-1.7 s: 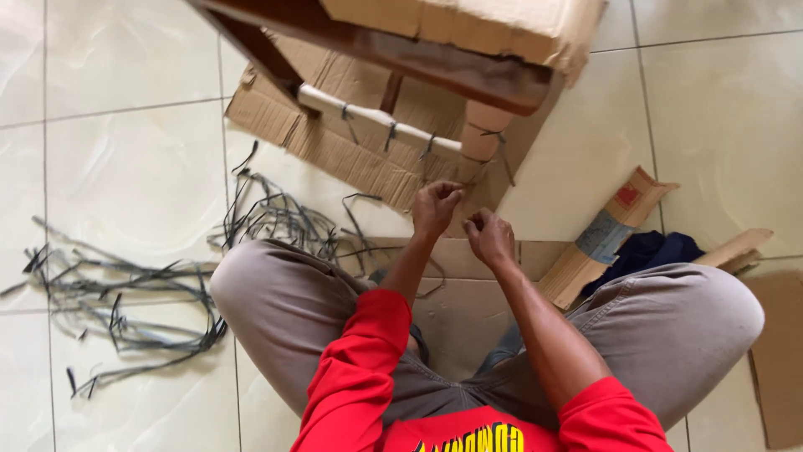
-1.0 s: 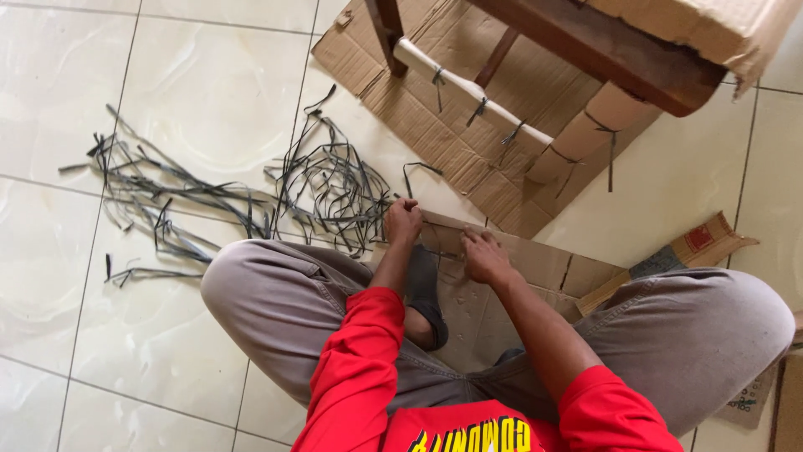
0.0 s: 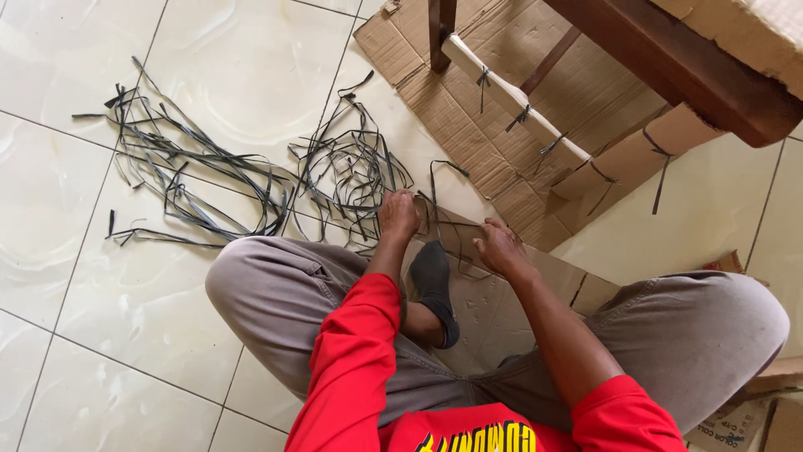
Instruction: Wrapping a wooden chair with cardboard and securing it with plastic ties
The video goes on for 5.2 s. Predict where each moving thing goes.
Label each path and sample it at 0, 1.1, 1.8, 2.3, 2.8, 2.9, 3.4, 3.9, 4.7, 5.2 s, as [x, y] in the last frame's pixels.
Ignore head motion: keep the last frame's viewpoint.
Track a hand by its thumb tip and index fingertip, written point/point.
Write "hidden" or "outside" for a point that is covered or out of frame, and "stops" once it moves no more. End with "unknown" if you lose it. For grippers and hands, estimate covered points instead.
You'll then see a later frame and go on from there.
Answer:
dark plastic tie strip: [452, 223] [495, 174] [644, 232] [586, 202] [578, 203] [577, 203] [569, 204] [561, 211] [562, 202] [556, 206]
left hand: [412, 201]/[411, 200] [492, 152]/[480, 138] [531, 187]/[525, 179] [543, 193]/[542, 186] [530, 195]/[524, 194] [530, 195]/[521, 195] [546, 195]/[539, 194] [547, 206]/[542, 203] [552, 212]/[544, 210] [547, 219]/[545, 215]
right hand: [477, 244]/[482, 228] [484, 193]/[494, 178] [641, 241]/[643, 250] [617, 191]/[609, 193] [603, 190]/[595, 195] [599, 197]/[590, 199] [586, 207]/[585, 206] [567, 219]/[566, 218] [573, 215]/[573, 212] [569, 207]/[568, 205]

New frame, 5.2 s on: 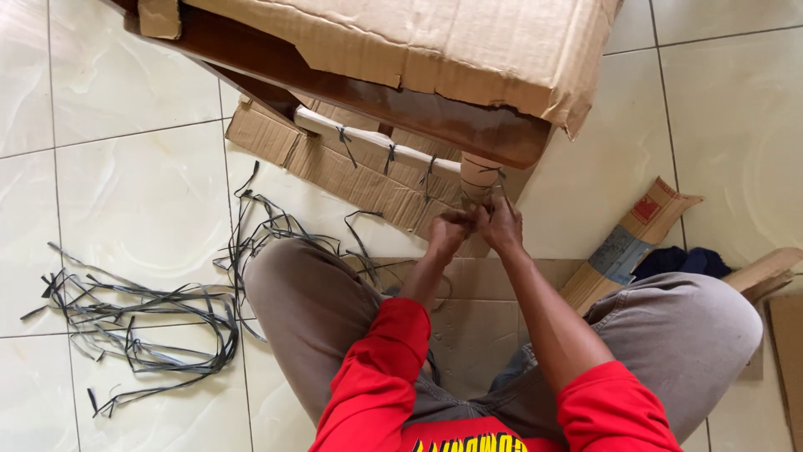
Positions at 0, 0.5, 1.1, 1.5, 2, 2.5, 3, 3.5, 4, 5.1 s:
left hand: [475, 220]/[473, 216] [472, 216]/[472, 214] [475, 214]/[474, 216] [472, 213]/[470, 216] [463, 201]/[473, 199] [462, 206]/[472, 202] [468, 211]/[468, 208] [457, 208]/[455, 207] [480, 217]/[470, 210] [481, 212]/[479, 207]
right hand: [481, 208]/[481, 205] [488, 222]/[493, 227] [487, 217]/[487, 209] [483, 215]/[481, 215] [483, 203]/[483, 211] [482, 209]/[480, 204] [488, 210]/[480, 208] [499, 199]/[501, 206] [491, 196]/[498, 201] [491, 207]/[488, 203]

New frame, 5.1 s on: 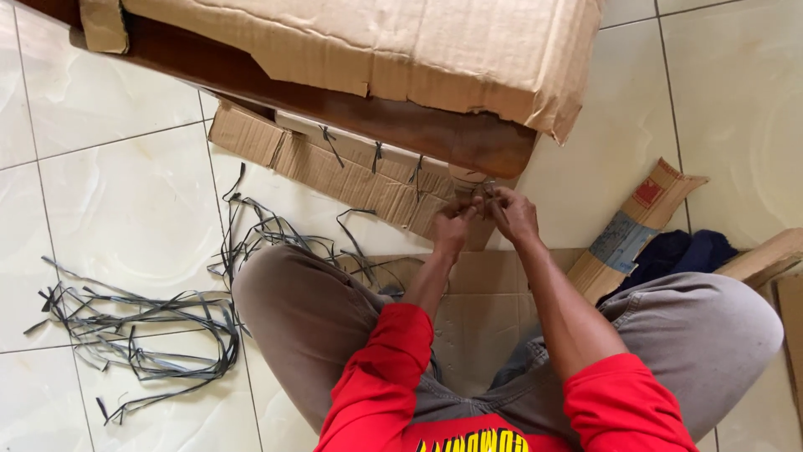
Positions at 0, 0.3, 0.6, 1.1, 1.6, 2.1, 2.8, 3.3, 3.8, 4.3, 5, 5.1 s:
left hand: [479, 206]/[478, 200] [483, 211]/[480, 202] [476, 214]/[480, 208] [474, 217]/[475, 208] [466, 199]/[463, 194] [467, 196]/[470, 199] [471, 194]/[472, 199] [471, 190]/[470, 194] [465, 201]/[468, 205] [474, 197]/[470, 199] stops
right hand: [489, 201]/[485, 196] [482, 214]/[481, 216] [486, 196]/[489, 197] [483, 200]/[482, 200] [478, 200]/[478, 201] [480, 197]/[478, 196] [478, 194]/[475, 192] [475, 201]/[474, 198] stops

